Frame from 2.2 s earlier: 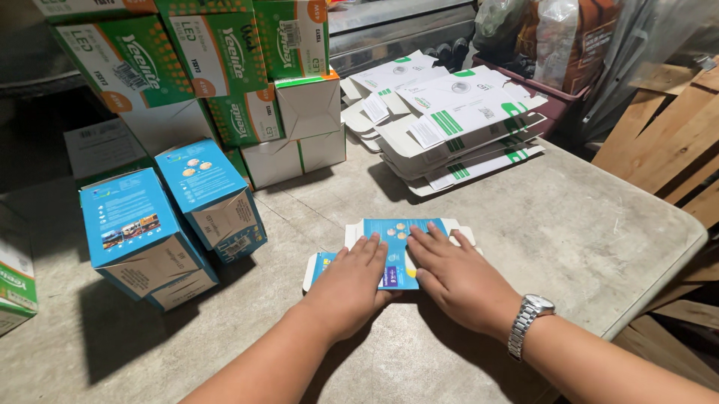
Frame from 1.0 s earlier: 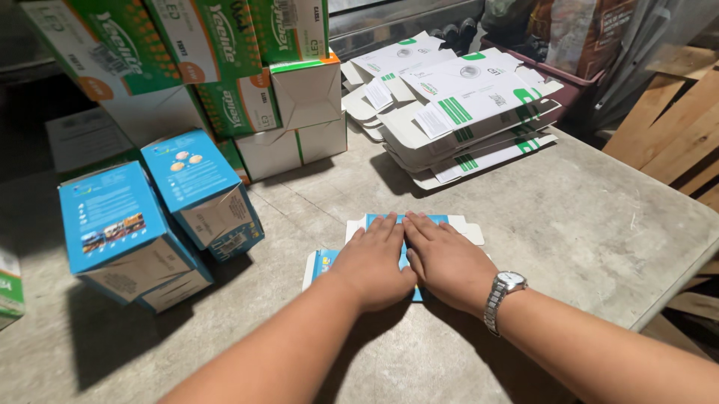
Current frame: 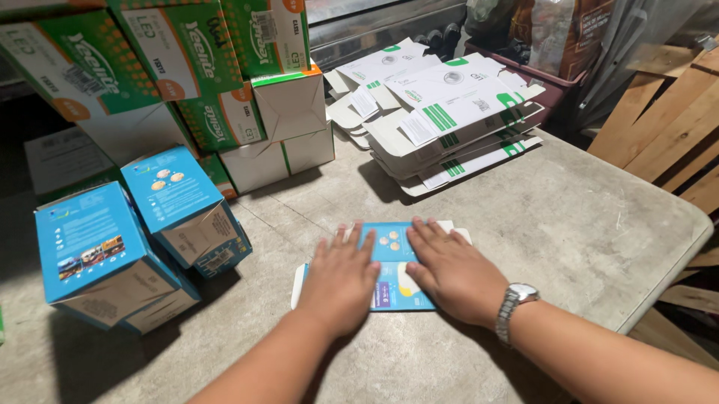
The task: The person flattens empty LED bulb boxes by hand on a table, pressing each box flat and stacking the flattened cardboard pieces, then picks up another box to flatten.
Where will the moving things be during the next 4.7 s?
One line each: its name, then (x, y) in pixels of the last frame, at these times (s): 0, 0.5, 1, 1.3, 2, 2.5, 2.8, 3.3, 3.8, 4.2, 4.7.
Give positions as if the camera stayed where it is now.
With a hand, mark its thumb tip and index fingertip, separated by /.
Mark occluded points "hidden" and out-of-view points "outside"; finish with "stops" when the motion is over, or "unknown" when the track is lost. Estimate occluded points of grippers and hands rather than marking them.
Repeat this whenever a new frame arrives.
flattened blue LED bulb box: (392, 266) (393, 264) (400, 267) (397, 268) (404, 252) (405, 210) (406, 221) (411, 245) (404, 256) (404, 249) (403, 258)
left hand: (377, 263)/(370, 229) (388, 275)/(377, 234) (363, 277)/(356, 240) (391, 287)/(387, 245) (350, 228)/(329, 231) (362, 205)/(339, 183) (358, 211)/(340, 165) (360, 247)/(364, 207) (373, 278)/(371, 229) (402, 275)/(399, 238) (364, 260)/(351, 227)
right hand: (410, 267)/(413, 230) (399, 275)/(391, 235) (434, 273)/(434, 234) (406, 290)/(401, 251) (470, 231)/(476, 237) (458, 197)/(464, 199) (458, 204)/(467, 208) (462, 245)/(471, 198) (451, 272)/(438, 230) (406, 273)/(402, 232) (433, 264)/(429, 225)

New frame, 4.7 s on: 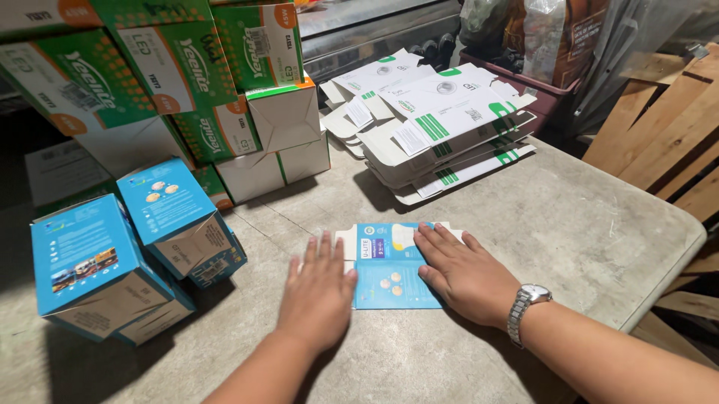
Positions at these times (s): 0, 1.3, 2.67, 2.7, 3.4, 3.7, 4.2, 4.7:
left hand: (354, 269)/(341, 235) (387, 278)/(379, 240) (371, 285)/(364, 247) (371, 285)/(364, 247) (358, 280)/(345, 246) (375, 274)/(359, 237) (358, 287)/(346, 249) (361, 300)/(360, 262)
right hand: (424, 271)/(419, 232) (403, 290)/(402, 251) (414, 272)/(415, 235) (421, 269)/(422, 230) (420, 285)/(423, 249) (406, 276)/(405, 236) (401, 288)/(402, 243) (384, 300)/(378, 263)

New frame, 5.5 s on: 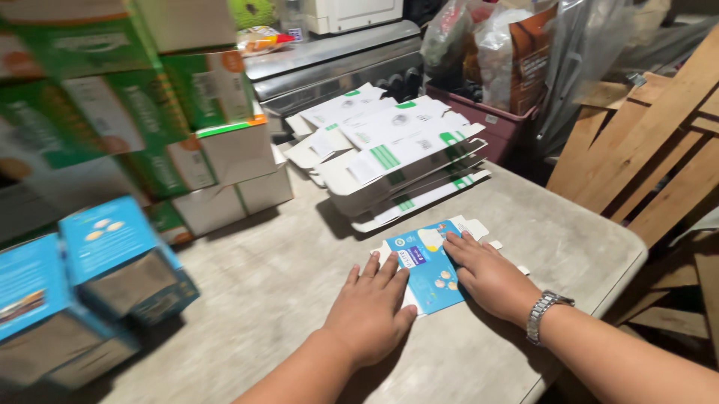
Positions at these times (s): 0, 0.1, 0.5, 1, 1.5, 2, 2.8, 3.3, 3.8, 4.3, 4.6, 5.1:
flattened blue LED bulb box: (429, 267) (445, 257) (475, 234) (483, 227) (478, 227) (480, 220) stops
blue LED bulb box: (28, 309) (28, 309) (28, 309) (28, 309) (28, 309) (28, 309) (28, 309) (28, 309) (63, 286) (27, 273) (88, 255) (231, 245)
left hand: (412, 309)/(403, 268) (431, 298)/(418, 260) (452, 230)/(427, 210) (462, 222)/(428, 207) (463, 223)/(429, 205) (450, 231)/(424, 210) (285, 294)/(274, 251) (106, 316)/(86, 262) outside outside (29, 328)/outside (218, 312)/(125, 230)
right hand: (462, 271)/(445, 242) (478, 260)/(457, 233) (506, 229)/(486, 210) (510, 219)/(488, 201) (503, 218)/(482, 200) (492, 202)/(472, 191) (337, 261)/(313, 251) (169, 332)/(157, 306) (69, 359)/(86, 303) (18, 358)/(50, 315) (68, 273)/(106, 232) (234, 197)/(242, 217)

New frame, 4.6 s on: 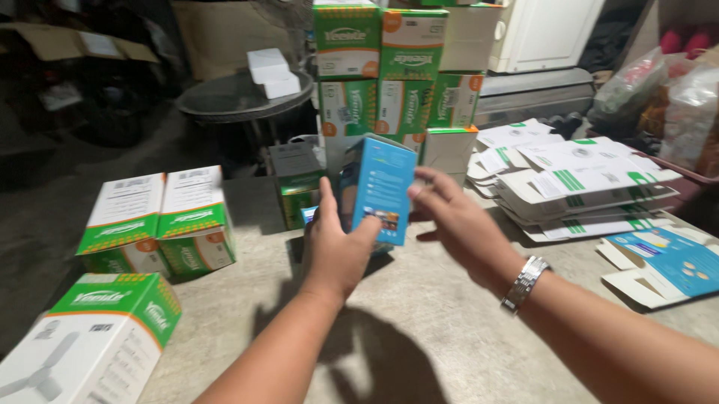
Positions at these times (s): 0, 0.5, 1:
blue LED bulb box: (377, 191) (475, 207) (517, 238)
left hand: (376, 218)/(319, 177) (476, 245)/(431, 176) (510, 274)/(487, 204)
right hand: (414, 190)/(408, 177) (522, 168)/(499, 187) (532, 230)/(508, 200)

